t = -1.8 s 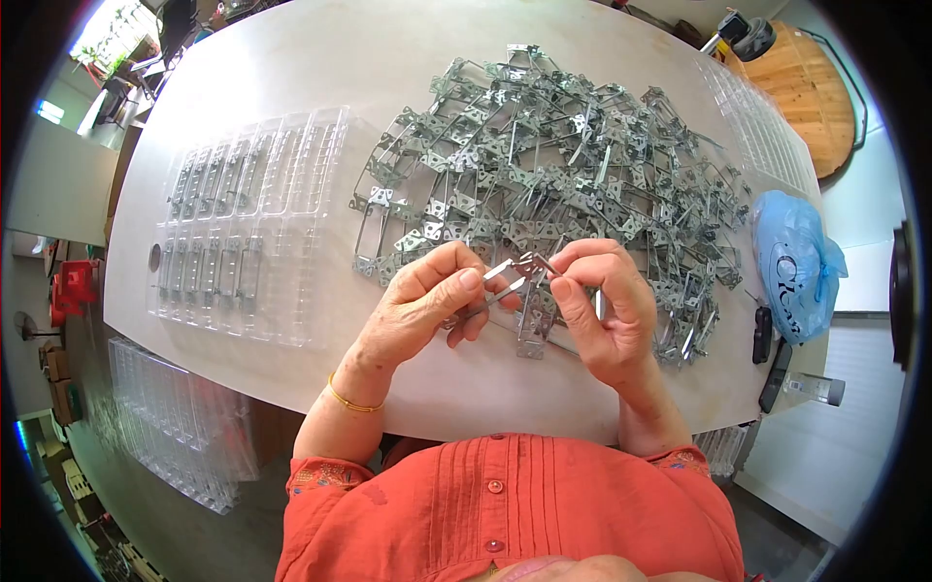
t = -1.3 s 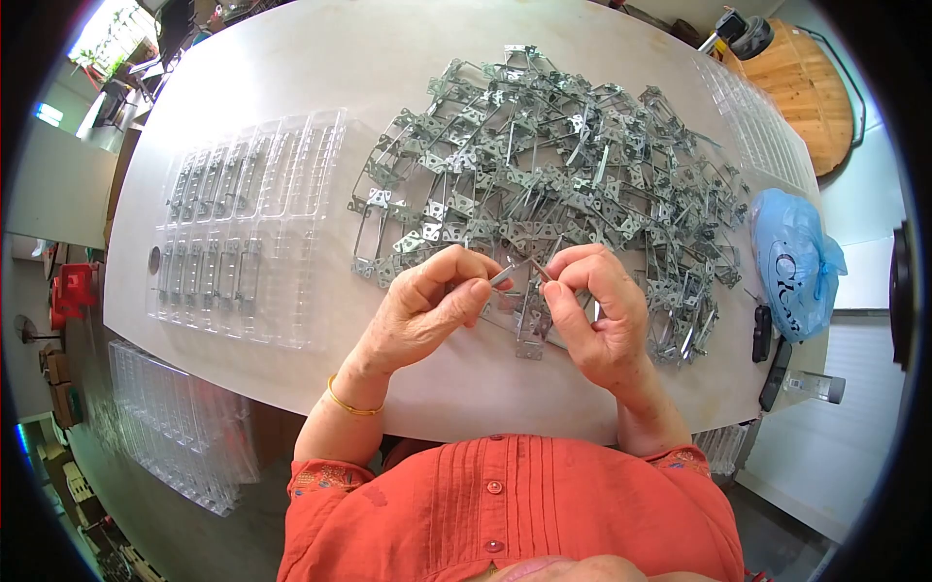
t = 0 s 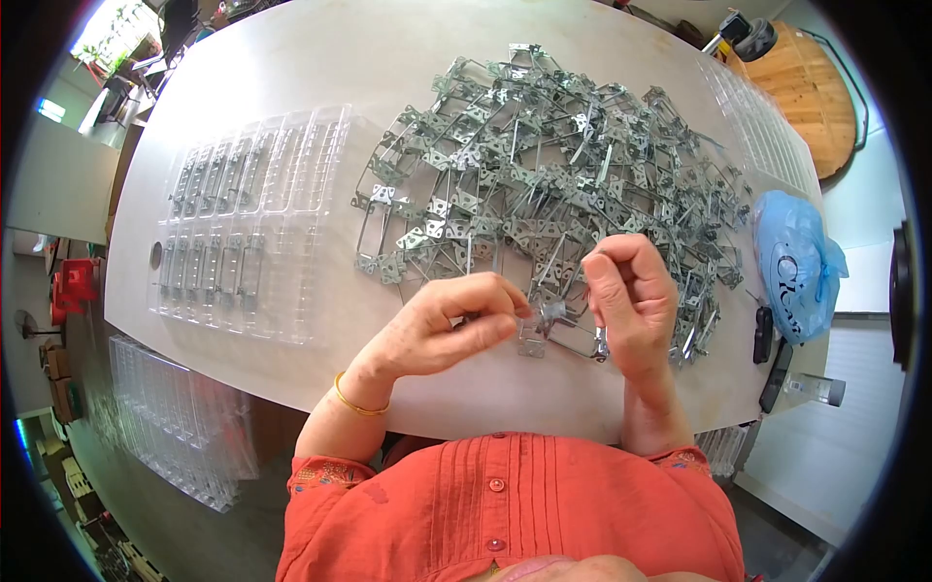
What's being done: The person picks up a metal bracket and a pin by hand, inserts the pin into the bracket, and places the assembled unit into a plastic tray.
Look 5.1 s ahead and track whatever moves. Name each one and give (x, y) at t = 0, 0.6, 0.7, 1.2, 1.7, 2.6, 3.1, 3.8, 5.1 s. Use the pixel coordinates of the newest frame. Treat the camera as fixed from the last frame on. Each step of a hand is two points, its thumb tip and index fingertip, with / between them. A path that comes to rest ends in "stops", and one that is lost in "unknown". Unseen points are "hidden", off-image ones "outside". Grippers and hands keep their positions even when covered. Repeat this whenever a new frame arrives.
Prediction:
metal hinged bracket: (510, 314) (492, 276) (493, 276) (500, 292) (477, 313) (510, 286) (517, 281) (522, 261) (374, 166)
thin metal pin: (596, 247) (548, 265) (547, 266) (559, 301) (528, 299) hidden hidden (558, 278) (428, 414)
left hand: (512, 334)/(503, 336) (466, 259)/(468, 283) (465, 260)/(476, 281) (473, 278)/(486, 300) (443, 298)/(445, 322) (501, 305)/(496, 294) (495, 300)/(485, 289) (463, 276)/(464, 229) (338, 206)/(342, 212)
right hand: (595, 262)/(595, 264) (557, 286)/(569, 270) (554, 287)/(567, 273) (546, 290)/(565, 282) (541, 291)/(545, 282) (543, 289)/(544, 289) (556, 284)/(554, 290) (584, 276)/(580, 265) (440, 422)/(435, 416)

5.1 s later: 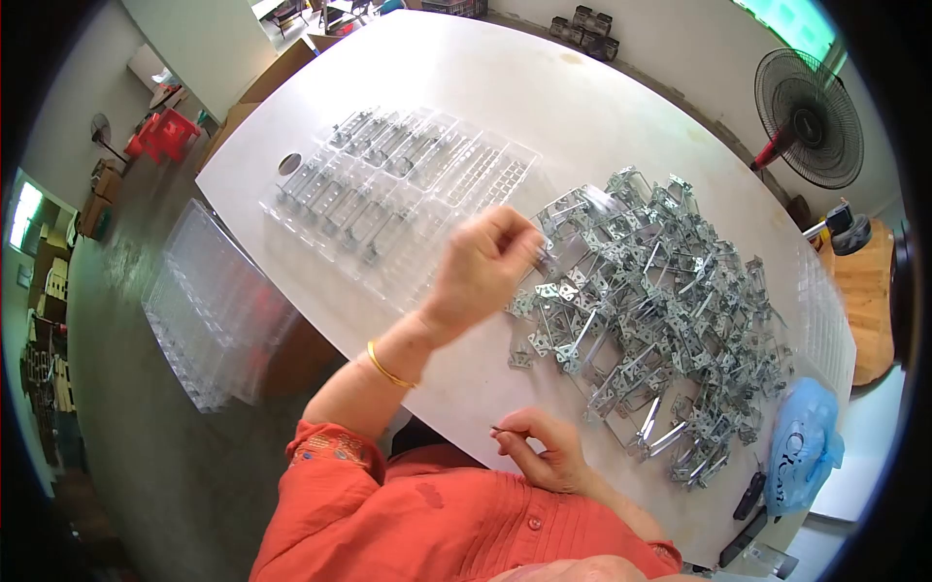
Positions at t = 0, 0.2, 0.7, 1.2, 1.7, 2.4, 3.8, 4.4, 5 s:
metal hinged bracket: (565, 221) (465, 161) (437, 150) (427, 148) (427, 146) (446, 161) stops
thin metal pin: (499, 429) (489, 434) (493, 427) (490, 427) (493, 426) (492, 428) (489, 430) (495, 429) (642, 338)
metal hinged bracket: hidden hidden hidden hidden hidden hidden (677, 263) (631, 298) (596, 337)
left hand: (540, 237)/(537, 242) (447, 171)/(444, 177) (434, 158)/(427, 163) (431, 163)/(428, 162) (436, 161)/(426, 164) (563, 230)/(558, 227) (674, 267)/(660, 270) (609, 290)/(612, 293) (583, 331)/(609, 309)
right hand: (505, 440)/(505, 433) (494, 441)/(498, 436) (495, 437)/(499, 429) (494, 435)/(498, 428) (497, 435)/(500, 429) (500, 440)/(506, 433) (498, 442)/(500, 432) (503, 444)/(504, 435) (648, 361)/(655, 348)

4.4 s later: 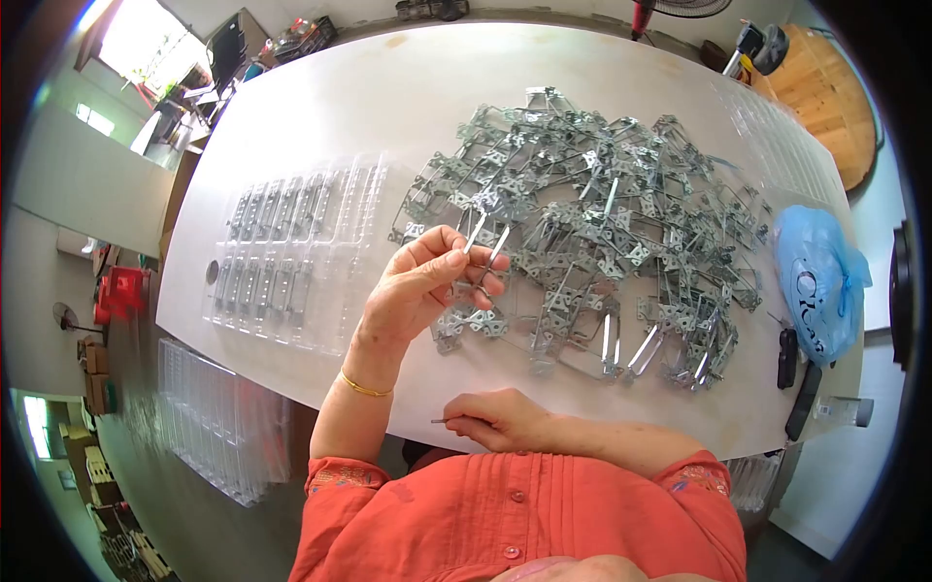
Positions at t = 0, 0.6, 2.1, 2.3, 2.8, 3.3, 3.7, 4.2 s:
thin metal pin: (441, 420) (507, 280) (504, 313) (512, 317) (516, 309) (521, 300) (518, 301) (531, 342)
metal hinged bracket: (485, 243) (462, 301) (486, 345) (486, 353) (497, 369) (479, 328) (481, 332) (477, 353)
left hand: (454, 249)/(463, 250) (435, 305)/(473, 265) (472, 367)/(509, 319) (476, 377)/(515, 333) (476, 399)/(522, 362) (455, 342)/(508, 302) (458, 351)/(505, 303) (452, 373)/(506, 332)
right hand: (455, 432)/(453, 422) (526, 300)/(523, 284) (509, 320)/(510, 324) (514, 325)/(523, 332) (546, 297)/(552, 300) (535, 316)/(540, 303) (530, 316)/(534, 305) (509, 340)/(516, 323)

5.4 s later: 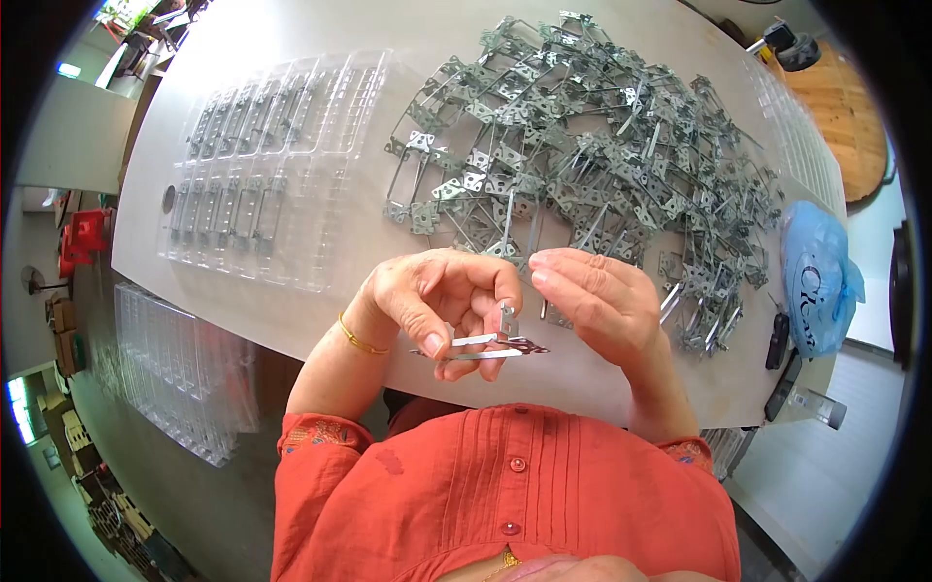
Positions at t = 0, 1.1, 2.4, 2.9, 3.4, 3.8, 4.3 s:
thin metal pin: hidden (570, 253) (590, 227) (577, 236) (576, 234) (594, 236) (606, 240)
metal hinged bracket: (484, 346) (502, 267) (521, 230) (534, 234) (535, 260) (542, 282) (521, 226)
left hand: (429, 353)/(507, 313) (480, 315)/(527, 228) (487, 220)/(493, 225) (509, 247)/(507, 229) (517, 274)/(518, 255) (514, 300)/(501, 295) (476, 221)/(487, 239)
right hand: (559, 290)/(551, 279) (574, 278)/(580, 278) (593, 244)/(599, 237) (582, 251)/(588, 249) (584, 251)/(578, 247) (594, 249)/(597, 263) (610, 250)/(623, 236)

